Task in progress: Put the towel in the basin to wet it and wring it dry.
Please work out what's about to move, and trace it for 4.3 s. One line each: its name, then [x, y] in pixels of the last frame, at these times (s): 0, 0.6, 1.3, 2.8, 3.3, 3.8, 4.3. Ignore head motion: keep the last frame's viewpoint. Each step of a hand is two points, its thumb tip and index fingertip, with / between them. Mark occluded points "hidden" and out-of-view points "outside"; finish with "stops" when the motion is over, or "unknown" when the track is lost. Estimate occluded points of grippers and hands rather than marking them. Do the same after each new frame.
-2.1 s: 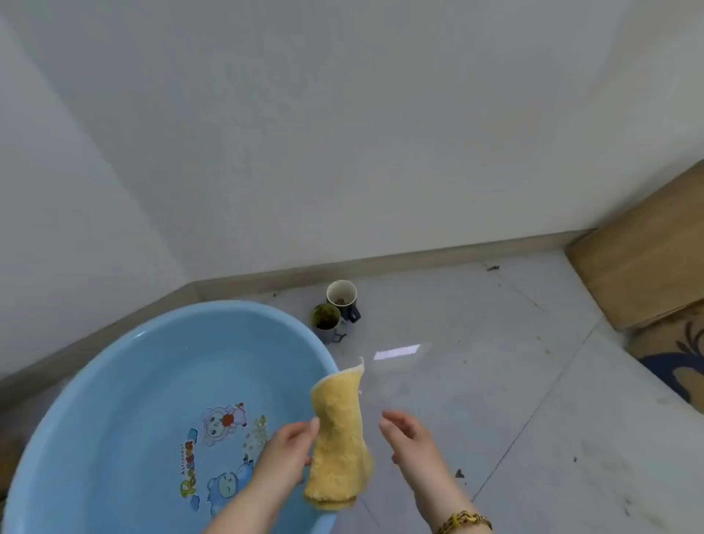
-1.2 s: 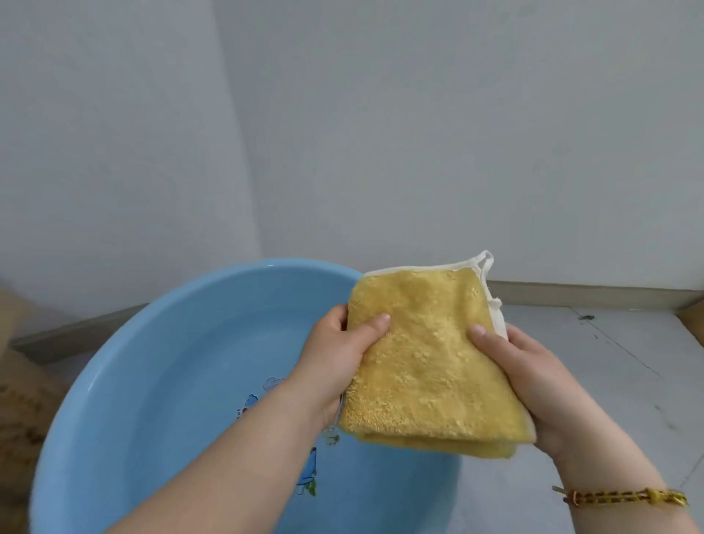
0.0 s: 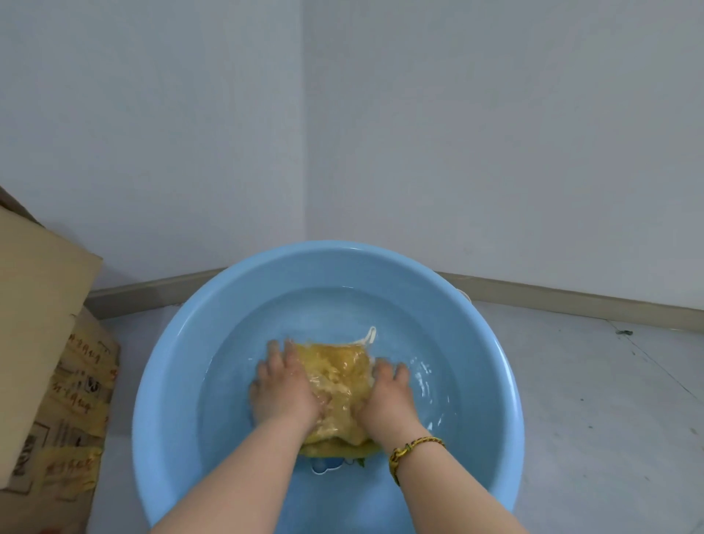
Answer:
yellow towel with white trim: [336, 394] [328, 336] [330, 414] [359, 380] [370, 363] [331, 368] [329, 352]
left hand: [325, 386]/[288, 332] [309, 313]/[331, 337] [327, 348]/[327, 364] [384, 396]/[389, 396] [344, 382]/[356, 351] [336, 310]/[325, 337] [310, 270]/[309, 304]
right hand: [356, 396]/[374, 359] [323, 334]/[333, 354] [336, 362]/[361, 373] [378, 330]/[373, 328] [366, 380]/[376, 376] [369, 374]/[351, 352] [314, 383]/[328, 382]

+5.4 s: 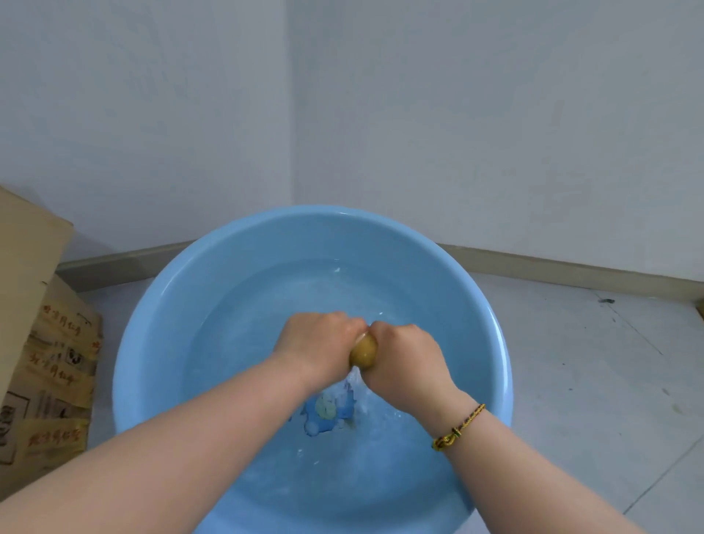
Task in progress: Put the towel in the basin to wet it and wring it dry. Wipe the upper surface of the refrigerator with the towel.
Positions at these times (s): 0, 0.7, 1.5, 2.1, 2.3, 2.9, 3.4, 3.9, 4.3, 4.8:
yellow towel with white trim: [363, 351] [337, 283] hidden hidden hidden hidden hidden hidden hidden hidden
left hand: [343, 332]/[358, 328] [334, 304]/[318, 272] unknown
right hand: [368, 344]/[377, 350] [366, 285]/[391, 262] unknown

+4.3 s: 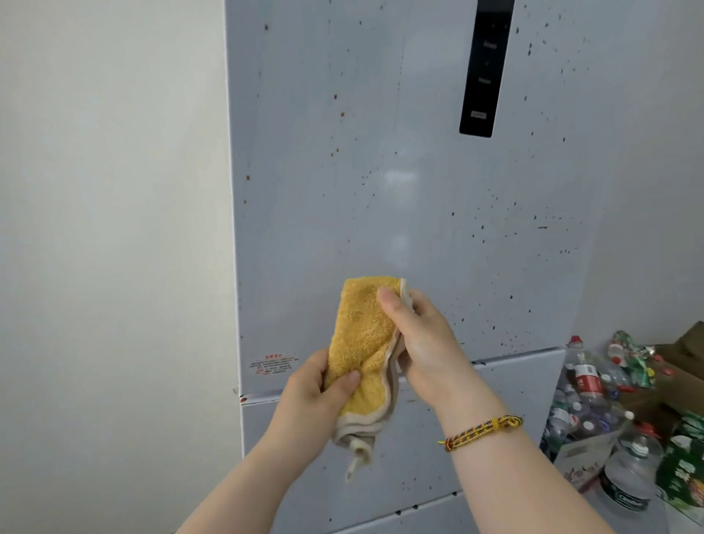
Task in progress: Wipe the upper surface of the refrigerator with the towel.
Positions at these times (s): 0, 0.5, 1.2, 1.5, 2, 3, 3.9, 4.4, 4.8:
yellow towel with white trim: [365, 355] [396, 144] outside outside outside outside outside outside outside
left hand: [358, 363]/[364, 356] [270, 188]/[266, 142] [279, 19]/outside [291, 22]/outside [280, 23]/outside [272, 20]/outside outside [373, 1]/outside outside
right hand: [369, 291]/[368, 295] [416, 107]/[408, 86] [349, 33]/outside outside outside outside outside outside outside

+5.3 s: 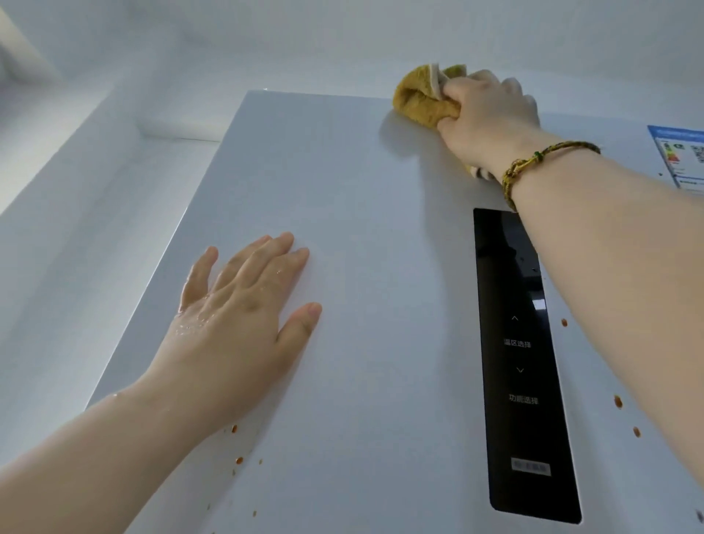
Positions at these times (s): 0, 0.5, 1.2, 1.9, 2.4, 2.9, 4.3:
yellow towel with white trim: [427, 96] [458, 107] [420, 186] [486, 147] [546, 191] [559, 230] outside
left hand: [312, 298]/[313, 220] [311, 299]/[310, 218] [356, 313]/[325, 211] [400, 302]/[387, 230] [516, 325]/[422, 231] [567, 318]/[421, 238] [622, 332]/[440, 248]
right hand: [444, 112]/[432, 90] [478, 122]/[463, 96] [444, 195]/[415, 163] [514, 156]/[488, 132] [581, 194]/[542, 163] [595, 238]/[542, 201] outside

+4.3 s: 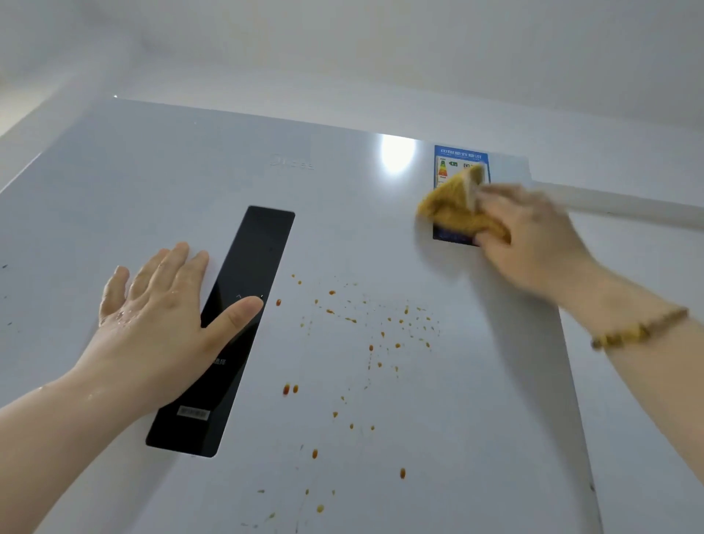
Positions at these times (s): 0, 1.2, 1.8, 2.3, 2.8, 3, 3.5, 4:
yellow towel with white trim: [459, 206] [418, 228] [454, 223] [385, 298] [336, 340] [382, 252] [338, 237] [387, 268]
left hand: [256, 299]/[205, 236] [246, 307]/[209, 235] [217, 302]/[210, 235] [192, 309]/[201, 240] [197, 308]/[198, 250] [161, 314]/[196, 248] [147, 312]/[194, 245] [205, 292]/[197, 248]
right hand: [476, 223]/[460, 194] [441, 251]/[424, 212] [453, 244]/[464, 218] [402, 327]/[395, 283] [374, 365]/[350, 316] [383, 287]/[396, 252] [342, 266]/[352, 229] [394, 305]/[395, 268]

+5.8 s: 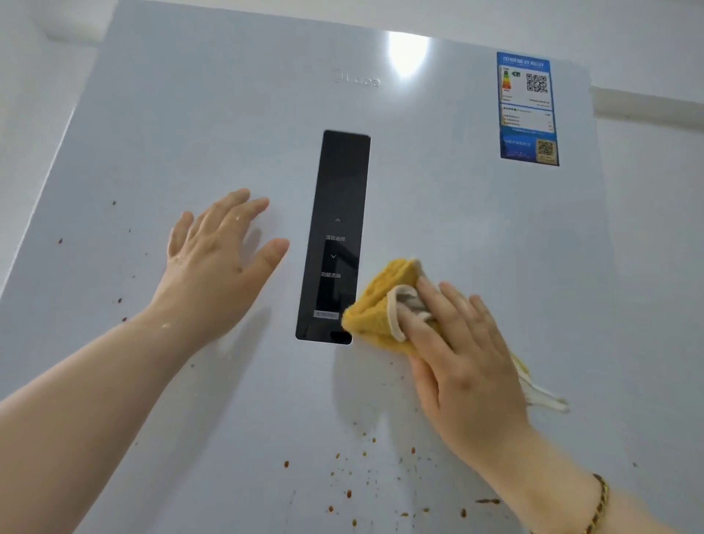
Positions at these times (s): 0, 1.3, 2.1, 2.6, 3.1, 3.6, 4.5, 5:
yellow towel with white trim: [387, 309] [254, 216] [93, 278] [71, 219] [80, 170] [46, 246] outside outside
left hand: [278, 228]/[266, 182] outside outside outside outside outside outside outside
right hand: [418, 335]/[402, 291] [272, 249]/[276, 211] [132, 296]/[121, 263] [103, 242]/[105, 219] [116, 197]/[103, 161] [76, 275]/[78, 247] [8, 438]/outside outside

